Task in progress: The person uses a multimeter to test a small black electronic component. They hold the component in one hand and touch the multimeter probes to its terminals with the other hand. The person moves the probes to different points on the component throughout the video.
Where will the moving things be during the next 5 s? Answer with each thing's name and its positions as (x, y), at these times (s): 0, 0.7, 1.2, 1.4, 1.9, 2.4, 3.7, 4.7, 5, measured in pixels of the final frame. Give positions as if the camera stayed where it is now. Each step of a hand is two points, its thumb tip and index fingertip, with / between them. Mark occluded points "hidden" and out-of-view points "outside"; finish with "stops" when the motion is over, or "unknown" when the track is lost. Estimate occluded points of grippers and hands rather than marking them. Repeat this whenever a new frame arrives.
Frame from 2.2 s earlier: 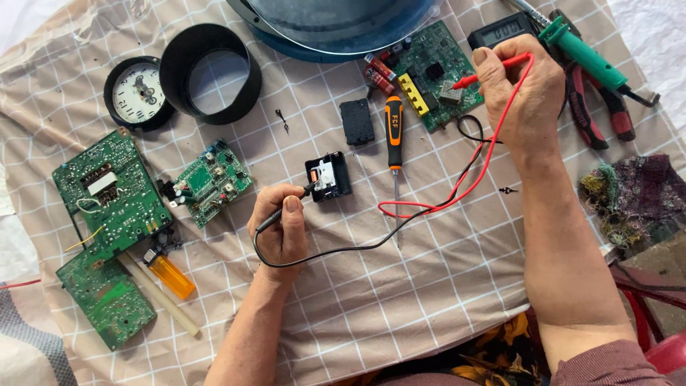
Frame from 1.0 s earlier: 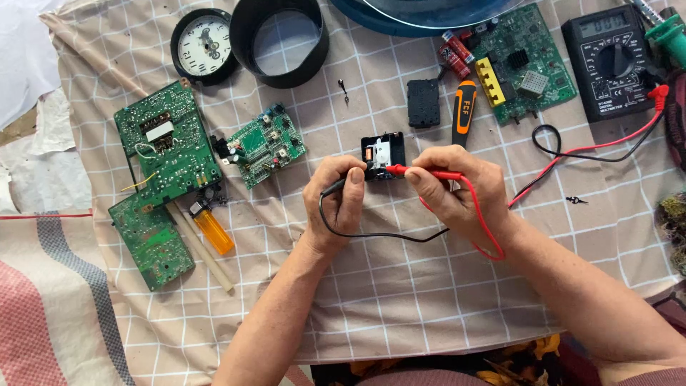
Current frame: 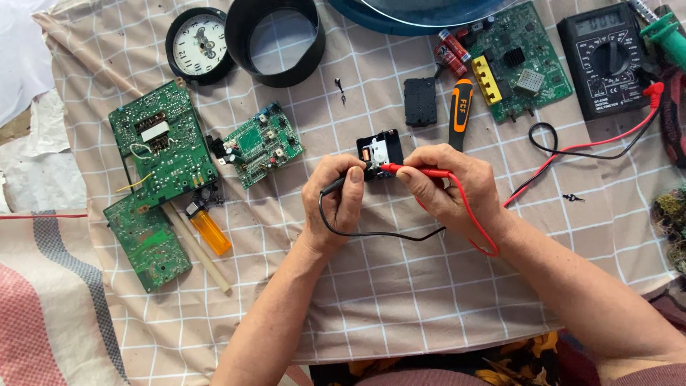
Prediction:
red multimeter probe: (414, 170) (566, 79) (559, 87) (554, 88) (504, 131) (415, 178) (570, 95) (512, 121) (417, 187)
right hand: (404, 166)/(406, 162) (559, 51)/(571, 75) (551, 61)/(563, 85) (543, 64)/(556, 86) (504, 121)/(485, 142) (406, 175)/(408, 168) (554, 77)/(571, 91) (510, 109)/(513, 117) (406, 188)/(407, 182)

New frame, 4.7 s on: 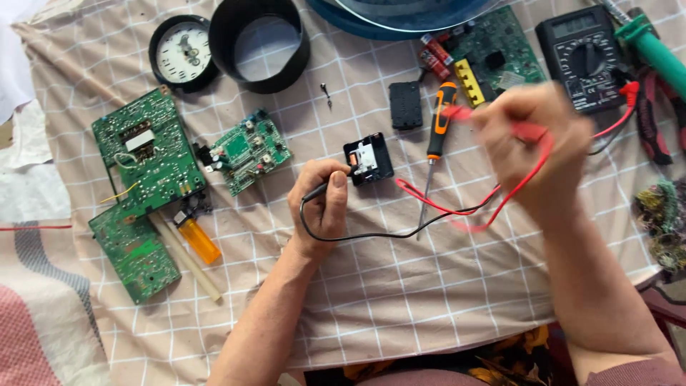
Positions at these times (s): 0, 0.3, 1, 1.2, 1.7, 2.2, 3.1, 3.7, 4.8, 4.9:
red multimeter probe: (490, 121) (400, 188) (399, 184) (415, 173) (551, 93) (478, 114) (620, 49) outside (617, 56) (607, 53)
orange and black screwdriver: (438, 132) (438, 132) (438, 132) (438, 132) (438, 132) (444, 137) (556, 68) (647, 43) (535, 78) (531, 75)
right hand: (488, 109)/(491, 117) (390, 189)/(390, 184) (388, 184)/(388, 178) (403, 173)/(406, 167) (533, 79)/(548, 93) (443, 117)/(453, 113) (562, 57)/(602, 55) outside (557, 67)/(592, 56) (551, 74)/(581, 60)

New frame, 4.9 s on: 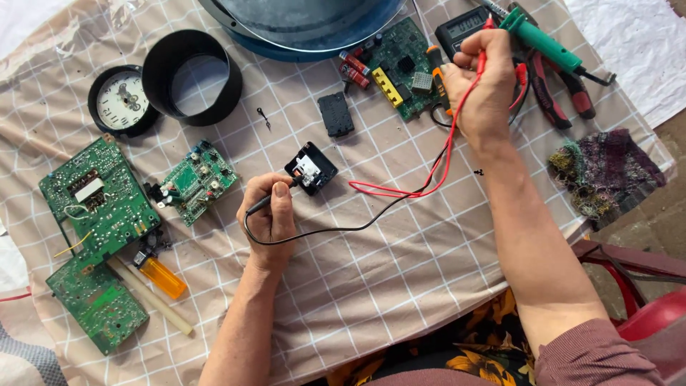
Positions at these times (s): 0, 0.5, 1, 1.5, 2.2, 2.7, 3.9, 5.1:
red multimeter probe: (486, 43) (487, 41) (362, 156) (376, 140) (372, 137) (441, 79) (432, 89) (453, 71)
orange and black screwdriver: (437, 71) (444, 55) (451, 60) stops
left hand: (280, 186)/(289, 183) (276, 189)/(282, 180) (275, 184)/(278, 177) (265, 183)/(275, 179) (271, 177)/(281, 175) (272, 186)/(277, 178) (272, 183)/(277, 177) (290, 183)/(287, 170)
right hand: (450, 67)/(466, 52) (457, 51)/(466, 38) (365, 142)/(340, 155) (381, 105)/(367, 138) (375, 108)/(372, 130) (458, 47)/(466, 70) (418, 62)/(436, 86) (452, 34)/(459, 71)

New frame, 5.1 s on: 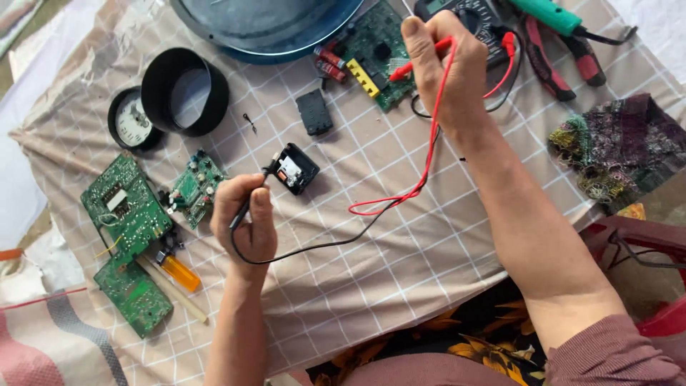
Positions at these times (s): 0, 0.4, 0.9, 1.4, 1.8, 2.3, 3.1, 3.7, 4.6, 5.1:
black multimeter probe: (248, 203) (229, 187) (353, 141) (363, 127) (365, 128) (336, 165) (274, 226) (271, 221) (256, 217) (261, 212)
red multimeter probe: (418, 60) (413, 69) (416, 66) (410, 71) (408, 74) (361, 108) (330, 172) (324, 174) (327, 181) (330, 194)
left hand: (258, 193)/(258, 181) (239, 181)/(235, 167) (368, 137)/(362, 126) (375, 123)/(371, 114) (376, 125)/(373, 114) (348, 163)/(342, 148) (283, 224)/(275, 215) (280, 219)/(274, 212) (264, 215)/(258, 205) (271, 210)/(265, 199)
right hand: (409, 22)/(427, 58) (393, 36)/(419, 66) (398, 32)/(429, 66) (391, 41)/(417, 71) (389, 46)/(419, 75) (355, 89)/(366, 104) (332, 155)/(338, 166) (321, 165)/(327, 170) (318, 133)/(331, 169) (313, 168)/(324, 184)

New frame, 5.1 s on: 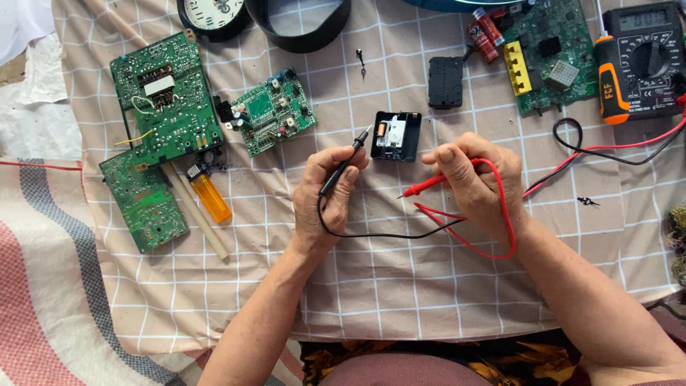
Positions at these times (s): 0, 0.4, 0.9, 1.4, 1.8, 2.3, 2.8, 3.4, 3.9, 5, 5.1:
small black clock mechanism with copper coil: (396, 136) (397, 134) (412, 139) stops
black multimeter probe: (342, 166) (347, 160) (370, 170) (342, 170) (354, 173) stops
red multimeter probe: (438, 179) (440, 169) (447, 170) (462, 152) (454, 153) (447, 155) stops
left hand: (356, 168)/(351, 153) (355, 163)/(353, 144) (380, 177)/(381, 154) (349, 177)/(350, 158) (359, 182)/(367, 166) stops
right hand: (436, 143)/(432, 165) (454, 122)/(443, 156) (457, 123)/(449, 158) (478, 125)/(477, 142) (458, 137)/(463, 149) (449, 141)/(454, 153) (448, 137)/(454, 149) (447, 136)/(453, 147) (462, 135)/(462, 147) (457, 137)/(460, 150) (452, 138)/(456, 150)

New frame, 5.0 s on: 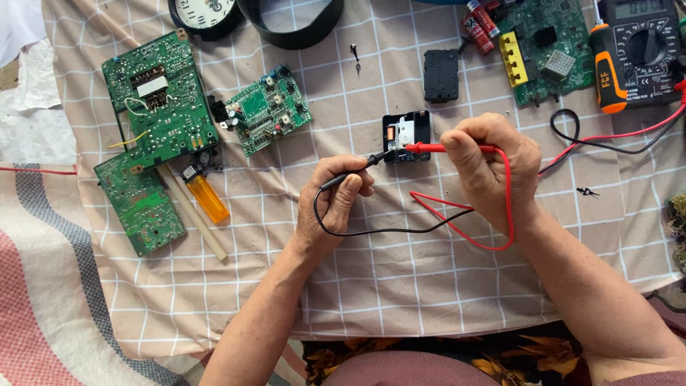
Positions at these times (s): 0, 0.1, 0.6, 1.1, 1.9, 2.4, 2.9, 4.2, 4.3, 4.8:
red multimeter probe: (444, 148) (442, 149) (445, 152) (443, 153) (439, 155) (437, 155) (444, 155) (439, 150) (439, 150) (459, 150)
right hand: (450, 130)/(453, 143) (445, 131)/(449, 144) (450, 128)/(454, 145) (445, 130)/(449, 147) (438, 133)/(444, 151) (433, 134)/(440, 149) (450, 130)/(453, 148) (436, 129)/(441, 143) (436, 130)/(442, 143) (468, 123)/(468, 144)

